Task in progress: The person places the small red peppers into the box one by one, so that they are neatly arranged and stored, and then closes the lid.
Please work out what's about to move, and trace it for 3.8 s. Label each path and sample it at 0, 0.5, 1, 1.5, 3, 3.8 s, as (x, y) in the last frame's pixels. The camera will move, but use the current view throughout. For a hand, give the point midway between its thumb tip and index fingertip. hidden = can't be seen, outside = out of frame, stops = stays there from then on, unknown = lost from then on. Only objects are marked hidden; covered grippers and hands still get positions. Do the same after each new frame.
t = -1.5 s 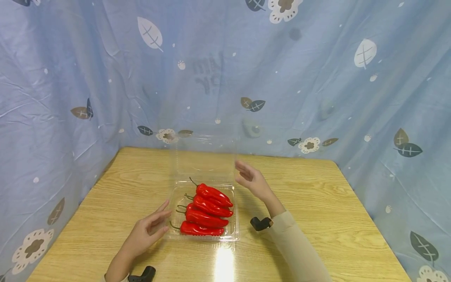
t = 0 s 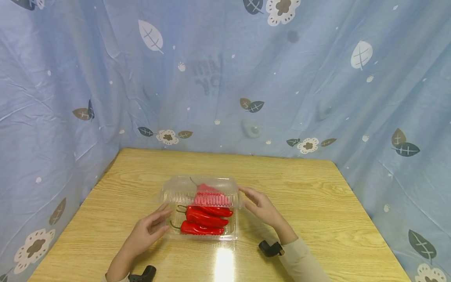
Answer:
left hand: (170, 221) (168, 218) (158, 209) (167, 214) (175, 222) (175, 218)
right hand: (240, 195) (240, 198) (238, 206) (237, 211) (233, 216) (233, 214)

